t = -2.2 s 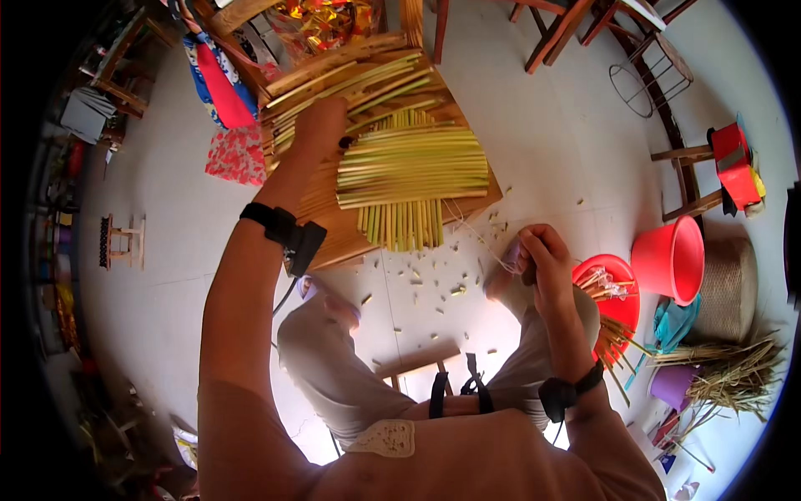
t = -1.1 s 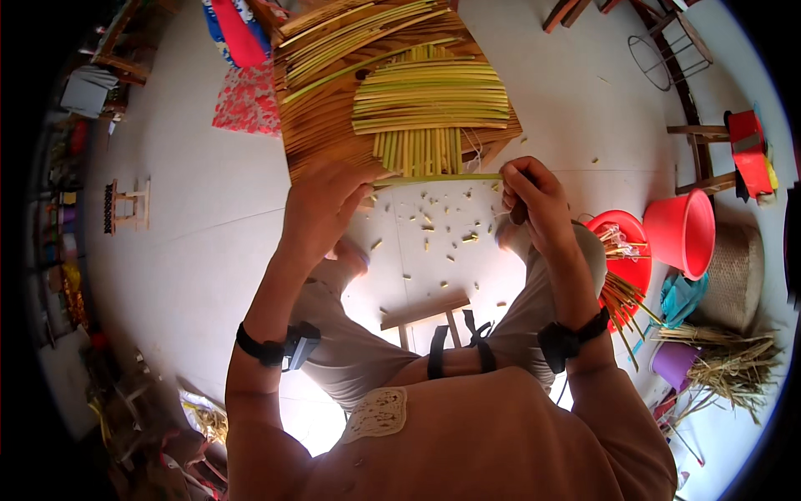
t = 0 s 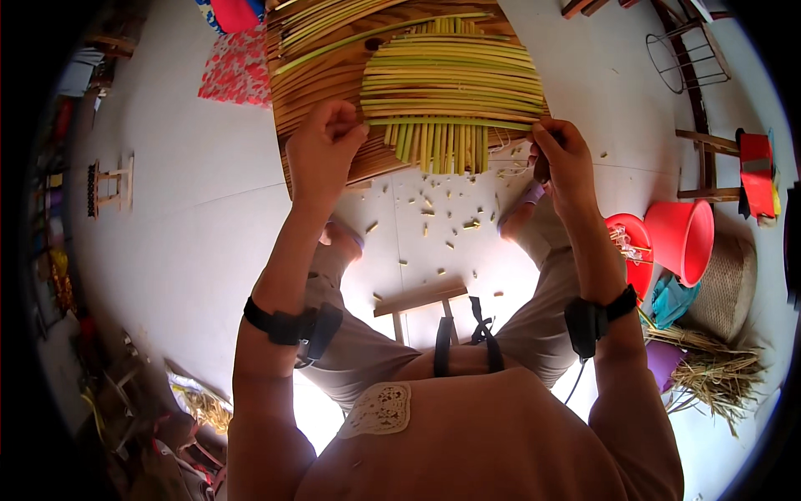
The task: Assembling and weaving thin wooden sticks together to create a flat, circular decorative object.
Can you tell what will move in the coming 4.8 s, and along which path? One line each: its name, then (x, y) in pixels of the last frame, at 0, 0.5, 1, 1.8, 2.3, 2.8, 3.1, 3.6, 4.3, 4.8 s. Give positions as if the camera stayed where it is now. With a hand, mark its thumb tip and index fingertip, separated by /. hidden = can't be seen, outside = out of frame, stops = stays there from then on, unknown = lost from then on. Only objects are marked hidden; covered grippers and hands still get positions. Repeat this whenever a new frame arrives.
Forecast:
right hand: (536, 126)/(536, 127) (534, 132)/(535, 127) (533, 136)/(542, 129) (532, 131)/(537, 132) (537, 130)/(542, 130) (532, 132)/(541, 130) (540, 133)/(543, 131) (481, 171)/(490, 122) (486, 164)/(495, 125) (485, 162)/(494, 126)

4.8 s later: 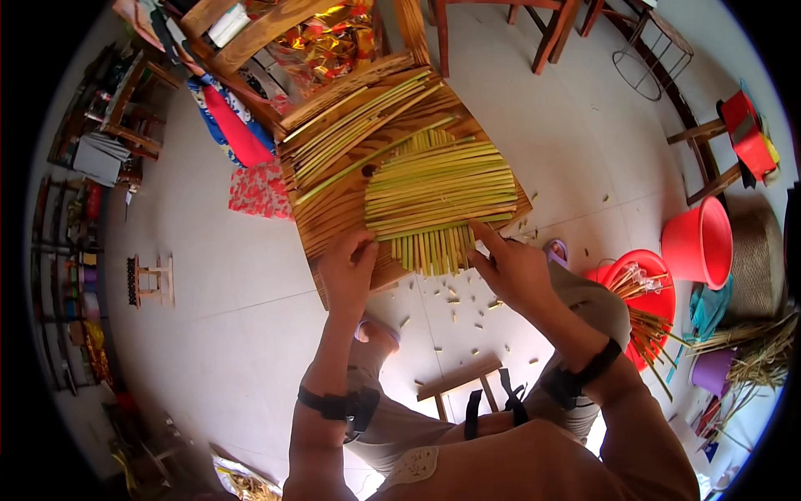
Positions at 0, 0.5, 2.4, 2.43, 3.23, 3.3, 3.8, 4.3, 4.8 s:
short green stick: (441, 227) (421, 233) (335, 120) (334, 121) (295, 132) (292, 142) (320, 238) (557, 339) (600, 316)
small dark-handled tool: hidden (511, 252) (509, 247) (507, 247) (521, 219) (523, 217) (509, 140) (580, 371) hidden
thin white thread: hidden hidden hidden hidden hidden hidden (474, 214) (482, 244) (477, 243)
left hand: (372, 246)/(368, 235) (353, 247)/(352, 242) (287, 152)/(285, 147) (288, 152)/(286, 147) (280, 201)/(288, 197) (277, 219)/(284, 216) (330, 333)/(339, 324) (499, 406)/(508, 388) (577, 375)/(582, 372)
right hand: (475, 256)/(477, 224) (482, 244)/(488, 223) (482, 243)/(482, 234) (482, 243)/(482, 234) (489, 230)/(484, 219) (491, 225)/(487, 213) (470, 159)/(463, 136) (569, 379)/(552, 376) (621, 308)/(618, 311)

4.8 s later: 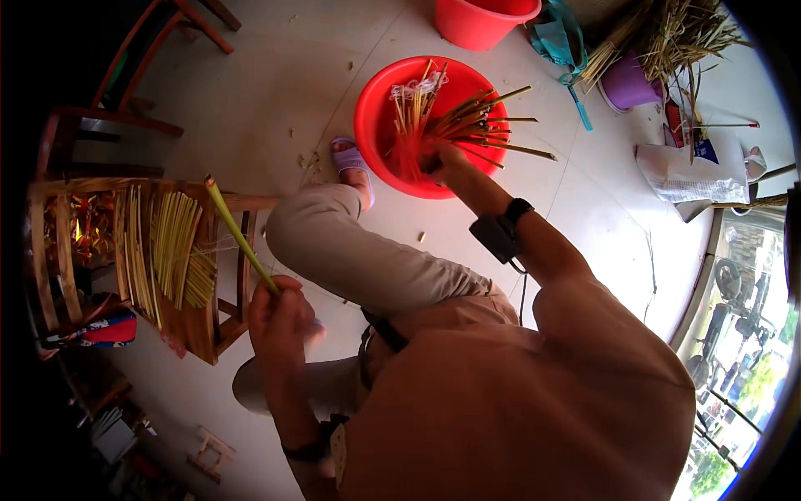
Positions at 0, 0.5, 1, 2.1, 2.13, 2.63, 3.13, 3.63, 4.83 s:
short green stick: (243, 240) (244, 218) (246, 213) (228, 230) (219, 240) (254, 329) (258, 363) (259, 346) (220, 342)
long yellow-green stalk: hidden hidden hidden (331, 101) (309, 110) (250, 303) (252, 328) (243, 309) (253, 302)
small dark-handled tool: hidden hidden hidden (356, 98) (336, 100) (264, 240) (251, 249) (250, 238) (259, 267)
left hand: (290, 290)/(292, 283) (293, 262)/(293, 257) (287, 254)/(293, 250) (226, 265)/(246, 241) (223, 272)/(242, 247) (263, 359)/(280, 331) (261, 378)/(279, 352) (269, 369)/(282, 344) (237, 363)/(244, 340)
right hand: (425, 136)/(424, 141) (427, 167)/(430, 157) (437, 137)/(441, 136) (305, 71)/(344, 93) (282, 79)/(324, 100) (192, 234)/(210, 243) (185, 246)/(193, 248) (186, 237)/(191, 234) (214, 266)/(209, 262)

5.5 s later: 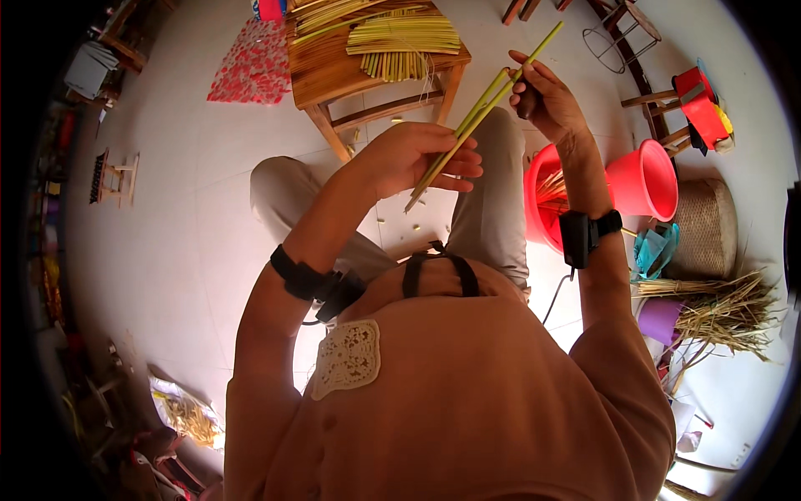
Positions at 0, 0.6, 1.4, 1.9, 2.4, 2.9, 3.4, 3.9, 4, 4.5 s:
short green stick: (461, 129) (463, 132) (458, 133) (455, 134) (383, 49) (350, 11) hidden hidden hidden hidden
long yellow-green stalk: (482, 116) (488, 112) (482, 113) (481, 116) (476, 101) (464, 64) (437, 44) (405, 60) (405, 62) (411, 74)
small dark-handled tool: (527, 101) (526, 99) (525, 97) (525, 100) (519, 97) (491, 76) (469, 74) (465, 49) (463, 52) (465, 66)
left hand: (454, 134)/(472, 145) (452, 143)/(466, 150) (454, 143)/(467, 149) (457, 144)/(465, 148) (364, 80)/(375, 81) (335, 18)/(338, 12) (438, 49)/(429, 47) (424, 66)/(414, 64) (422, 69)/(414, 68) (426, 78)/(412, 83)
right hand: (528, 65)/(512, 55) (527, 64)/(511, 54) (528, 63)/(512, 53) (524, 66)/(512, 57) (520, 67)/(508, 61) (499, 50)/(487, 49) (469, 44)/(458, 48) (446, 70)/(445, 58) (444, 72)/(444, 62) (446, 81)/(450, 83)

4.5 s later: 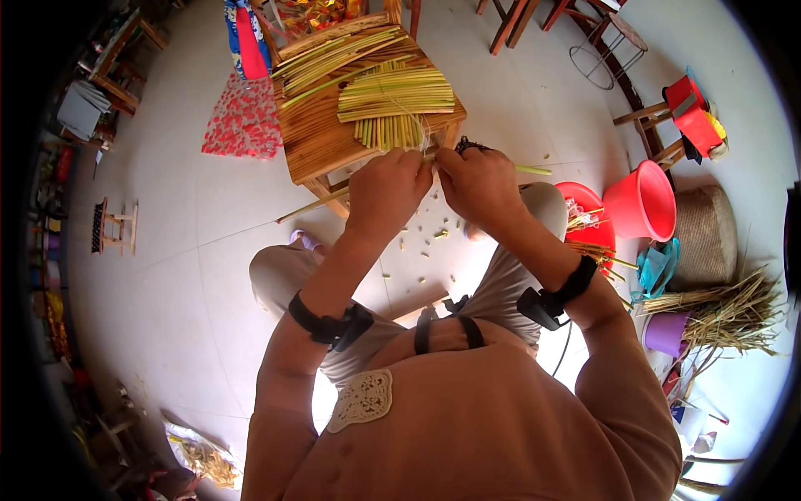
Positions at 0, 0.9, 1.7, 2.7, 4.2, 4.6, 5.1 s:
long yellow-green stalk: (411, 163) (409, 198) (351, 131) (312, 148) (340, 108) (399, 143) (400, 157)
small dark-handled tool: (466, 149) (463, 170) (370, 30) (433, 100) (580, 158) (464, 144) (461, 141)
green stalk offcut: hidden (443, 193) (327, 45) hidden hidden hidden hidden
thin white thread: (421, 128) (421, 128) hidden (411, 119) (470, 142) (436, 131) (437, 134)
left hand: (426, 167)/(412, 172) (403, 199)/(405, 195) (290, 125)/(296, 127) (246, 134)/(258, 126) (336, 121)/(343, 113) (403, 148)/(409, 135) (387, 143)/(381, 115)
right hand: (447, 168)/(452, 170) (450, 193)/(442, 184) (356, 48)/(350, 41) (414, 106)/(419, 110) (581, 133)/(579, 134) (446, 147)/(446, 142) (444, 145)/(444, 147)

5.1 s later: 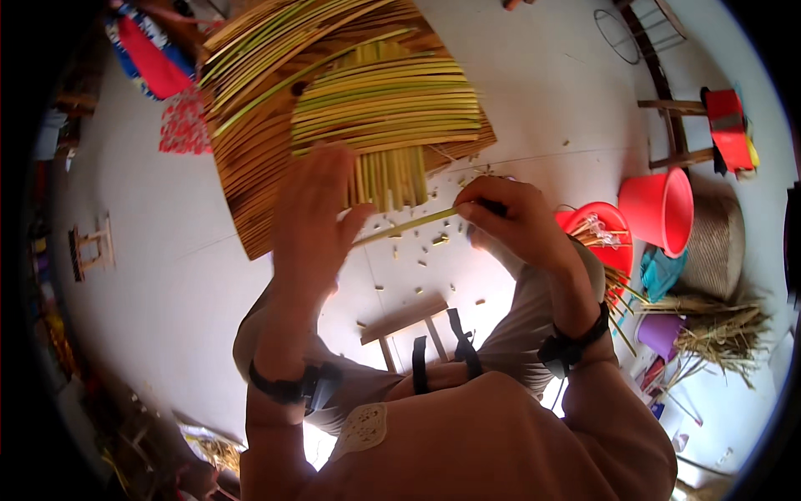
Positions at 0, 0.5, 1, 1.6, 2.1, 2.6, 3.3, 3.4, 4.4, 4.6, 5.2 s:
long yellow-green stalk: (394, 229) (402, 232) (389, 225) (391, 213) (395, 199) (378, 165) (387, 155) (385, 155) (400, 171) (317, 160) (348, 181)
small dark-handled tool: (491, 205) (499, 205) (485, 196) (496, 191) (503, 185) (506, 170) (498, 160) (498, 160) (500, 194) (493, 195) (482, 184)
left hand: (372, 210)/(359, 163) (359, 196)/(336, 151) (347, 188)/(339, 149) (339, 186)/(331, 150) (316, 175)/(311, 149) (283, 190)/(280, 174) (303, 180)/(298, 176) (301, 179)/(296, 175) (361, 189)/(367, 168) (329, 165)/(332, 151) (372, 184)/(377, 173)
right hand: (465, 212)/(464, 210) (471, 212)/(470, 208) (462, 201)/(460, 200) (469, 194)/(467, 194) (474, 185)/(471, 184) (478, 165)/(475, 166) (473, 157)/(479, 151) (473, 156)/(478, 150) (500, 140)/(485, 131) (467, 163)/(461, 149) (451, 185)/(454, 172)

